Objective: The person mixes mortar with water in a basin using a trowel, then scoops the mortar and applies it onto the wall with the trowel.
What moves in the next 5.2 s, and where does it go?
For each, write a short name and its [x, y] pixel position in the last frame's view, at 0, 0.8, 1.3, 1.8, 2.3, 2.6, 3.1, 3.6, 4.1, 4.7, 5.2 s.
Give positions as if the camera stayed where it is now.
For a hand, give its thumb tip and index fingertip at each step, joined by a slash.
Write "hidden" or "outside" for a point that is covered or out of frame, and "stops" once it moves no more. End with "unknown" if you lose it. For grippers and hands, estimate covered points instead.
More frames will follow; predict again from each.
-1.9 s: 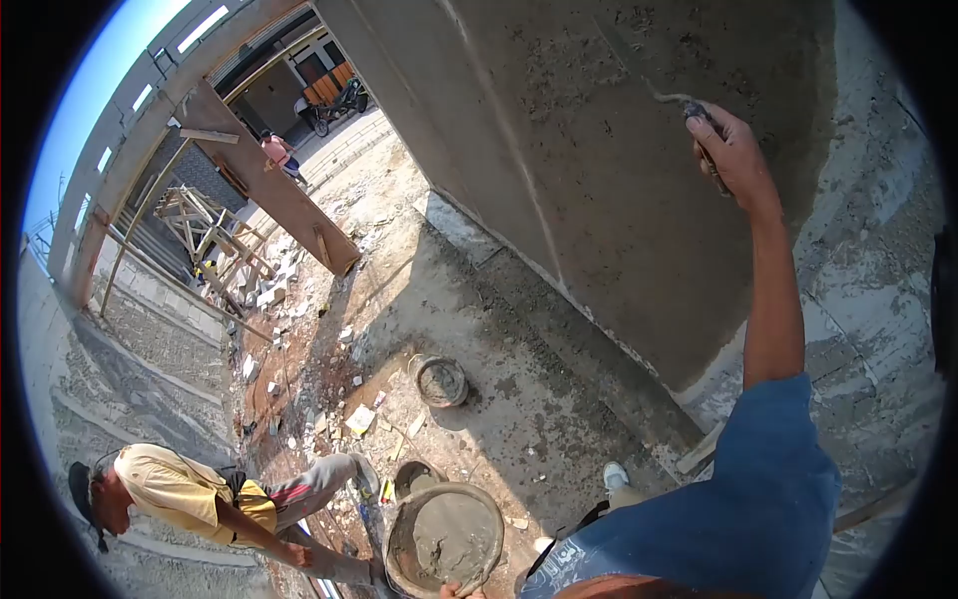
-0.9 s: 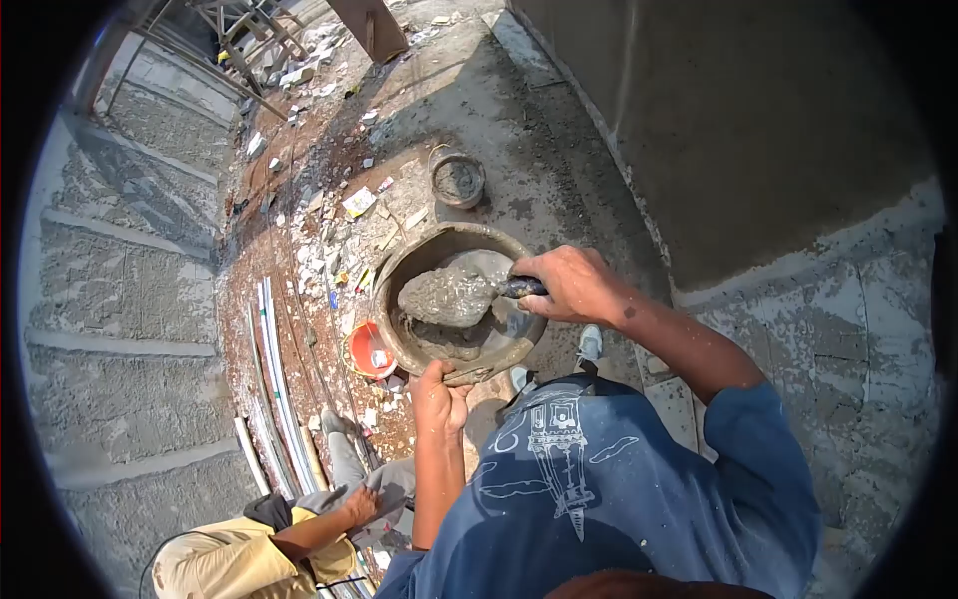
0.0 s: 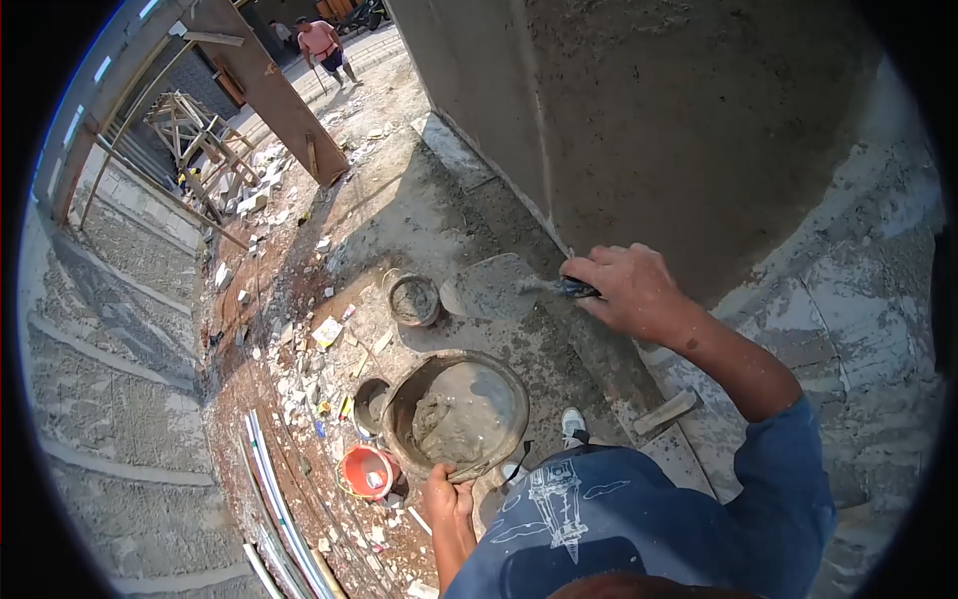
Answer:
steel trowel with black handle: [513, 288] [393, 405] [638, 44] [489, 370] [449, 393] [465, 276] [559, 170] [486, 385] [655, 109] [498, 369] [438, 364]
mortar-coated white bucket: [455, 415] [403, 421] [433, 402] [457, 372] [422, 394] [432, 378] [479, 360] [463, 377] [442, 400] [468, 373] [418, 398]
left hand: [447, 465]/[446, 454] [398, 472]/[399, 468] [428, 448]/[427, 439] [444, 424]/[440, 412] [411, 447]/[414, 442] [422, 427]/[424, 420] [471, 406]/[470, 401] [458, 426]/[458, 423] [420, 451]/[430, 450] [452, 421]/[455, 422] [411, 446]/[415, 441]
right hand: [589, 298]/[575, 275] [446, 403]/[433, 380] [659, 70]/[661, 69] [518, 375]/[506, 364] [495, 390]/[480, 372] [515, 272]/[505, 267] [614, 190]/[612, 170] [526, 393]/[513, 378] [645, 170]/[640, 176] [535, 376]/[524, 364] [479, 365]/[472, 355]

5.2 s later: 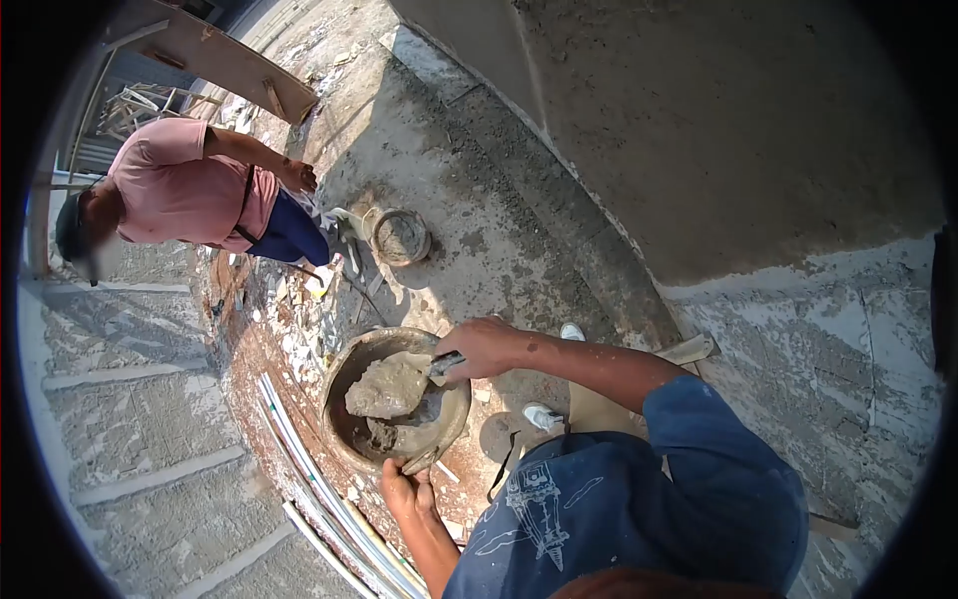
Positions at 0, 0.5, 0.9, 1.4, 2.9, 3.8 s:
steel trowel with black handle: [406, 380] [574, 54] [490, 332] [451, 433] [463, 416] [517, 331]
mortar-coated white bucket: [397, 401] [450, 364] [460, 347] [437, 416] [425, 430] [487, 343]
left hand: [395, 458]/[399, 450] [445, 417]/[444, 414] [451, 404]/[445, 396] [432, 468]/[434, 467] [419, 477]/[423, 476] [474, 397]/[454, 373]
right hand: [453, 377]/[446, 360] [641, 84]/[638, 66] [550, 334]/[528, 320] [505, 438]/[489, 413] [508, 419]/[493, 403] [571, 336]/[551, 319]

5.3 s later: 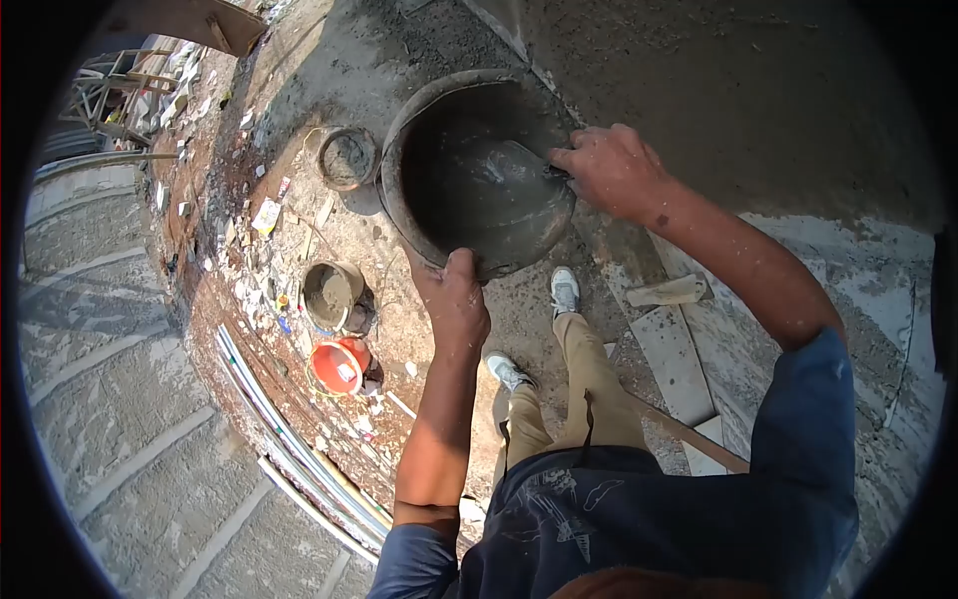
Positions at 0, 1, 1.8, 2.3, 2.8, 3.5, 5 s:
steel trowel with black handle: [518, 169] [530, 45] [426, 200] [554, 15] [486, 168] [470, 213] [506, 102]
mortar-coated white bucket: [479, 175] [432, 255] [409, 191] [440, 245] [460, 176] [414, 264] [427, 235]
left hand: [464, 256]/[434, 220] [428, 306]/[405, 288] [407, 242]/[387, 231] [436, 285]/[419, 278] [453, 227]/[428, 209] [415, 303]/[412, 298] [430, 267]/[425, 264]
right hand: [579, 182]/[554, 163] [598, 60]/[591, 36] [471, 198]/[460, 183] [590, 40]/[593, 28] [529, 167]/[512, 159] [511, 211]/[499, 207] [532, 103]/[533, 111]

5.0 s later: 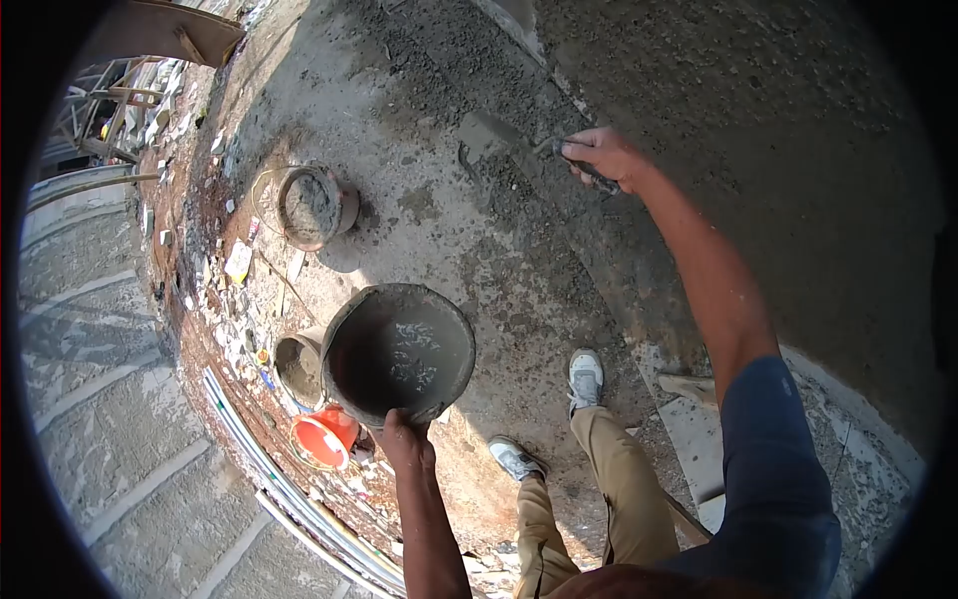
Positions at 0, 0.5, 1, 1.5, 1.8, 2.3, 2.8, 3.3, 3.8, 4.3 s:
steel trowel with black handle: [516, 144] [486, 333] [414, 428] [343, 546] [464, 454] [627, 451] outside hidden outside hidden
mortar-coated white bucket: [398, 356] [447, 376] [346, 470] [315, 489] [367, 483] [482, 443] outside hidden outside outside
left hand: [402, 409]/[397, 399] [438, 445]/[406, 413] [366, 539]/[341, 514] [328, 553]/[326, 540] [362, 528]/[373, 522] [456, 514]/[436, 478] outside outside outside outside
right hand: [560, 147]/[561, 159] [558, 355]/[536, 327] [507, 438]/[493, 401] [397, 559]/[377, 530] [524, 461]/[507, 439] [701, 490]/[695, 445] outside unknown

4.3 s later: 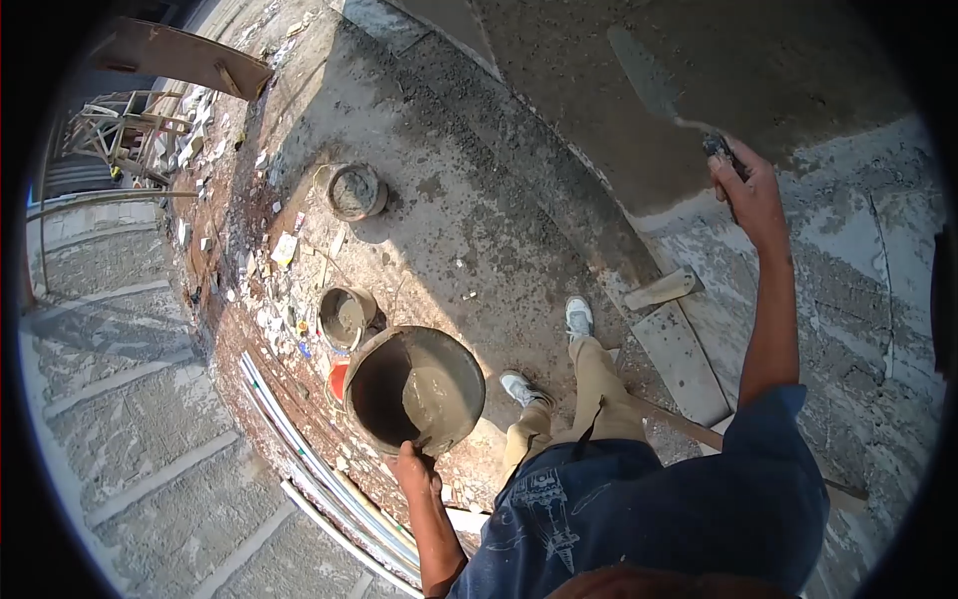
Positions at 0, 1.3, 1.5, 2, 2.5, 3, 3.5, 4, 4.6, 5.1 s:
steel trowel with black handle: [663, 102] [333, 442] [328, 453] [568, 216] [506, 290] [386, 318] [282, 408] [333, 403] [408, 384] [599, 184]
mortar-coated white bucket: [415, 391] [305, 389] [308, 402] [405, 400] [451, 297] [381, 321] [309, 347] [291, 371] [356, 408] [440, 383]
left hand: [406, 439]/[400, 431] [317, 499]/[280, 478] [323, 478]/[302, 458] [403, 439]/[407, 433] [444, 358]/[418, 328] [373, 424]/[318, 391] [314, 450]/[261, 427] [303, 485]/[255, 459] [353, 448]/[357, 441] [428, 417]/[434, 417]
right hand: [708, 162]/[701, 149] [359, 444]/[345, 414] [364, 453]/[342, 435] [590, 234]/[588, 231] [555, 322]/[533, 303] [422, 344]/[410, 322] [336, 420]/[296, 404] [353, 411]/[343, 372] [456, 389]/[441, 375] [646, 213]/[639, 193]

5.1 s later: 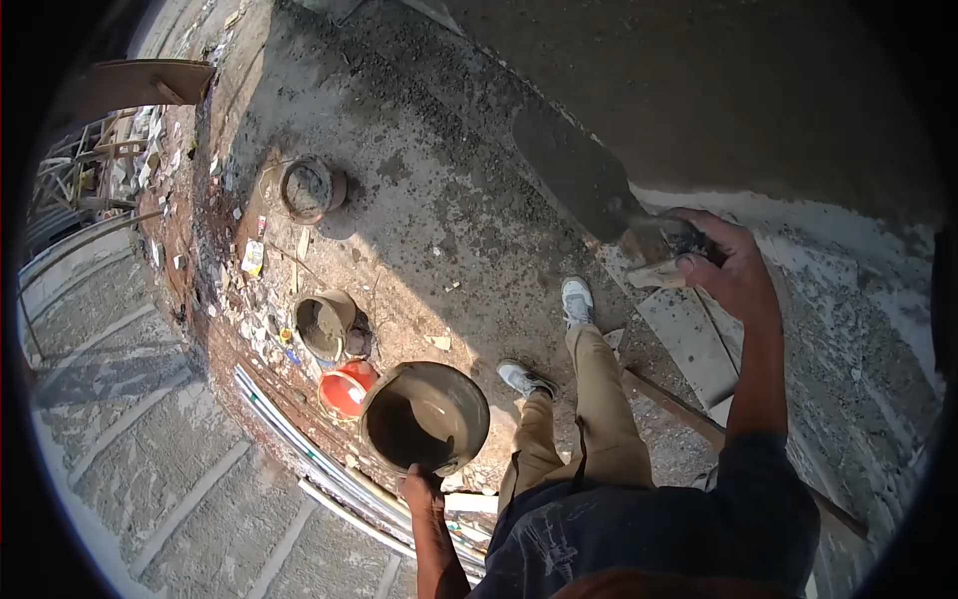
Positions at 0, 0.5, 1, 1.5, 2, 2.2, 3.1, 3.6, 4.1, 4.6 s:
steel trowel with black handle: [606, 202] [602, 384] [502, 391] [381, 330] [391, 284] [323, 311] [318, 338] [313, 343] [317, 326] [350, 304]
mortar-coated white bucket: [425, 419] [365, 461] [375, 499] [347, 392] [342, 244] [338, 254] stops
left hand: [416, 462]/[423, 462] [370, 518]/[371, 511] [381, 534]/[381, 528] [330, 430]/[333, 423] [324, 288]/[337, 296] [350, 357]/[368, 359] [356, 386]/[367, 379] [355, 385]/[368, 378] [319, 360]/[330, 349] [310, 340]/[326, 336]
right hand: [682, 259]/[668, 215] [613, 402]/[620, 404] [521, 402]/[534, 403] [393, 346]/[408, 337] [397, 299]/[405, 288] [331, 312]/[328, 305] [323, 339]/[324, 334] [320, 341]/[321, 340] [317, 315]/[319, 311] [348, 301]/[353, 292]

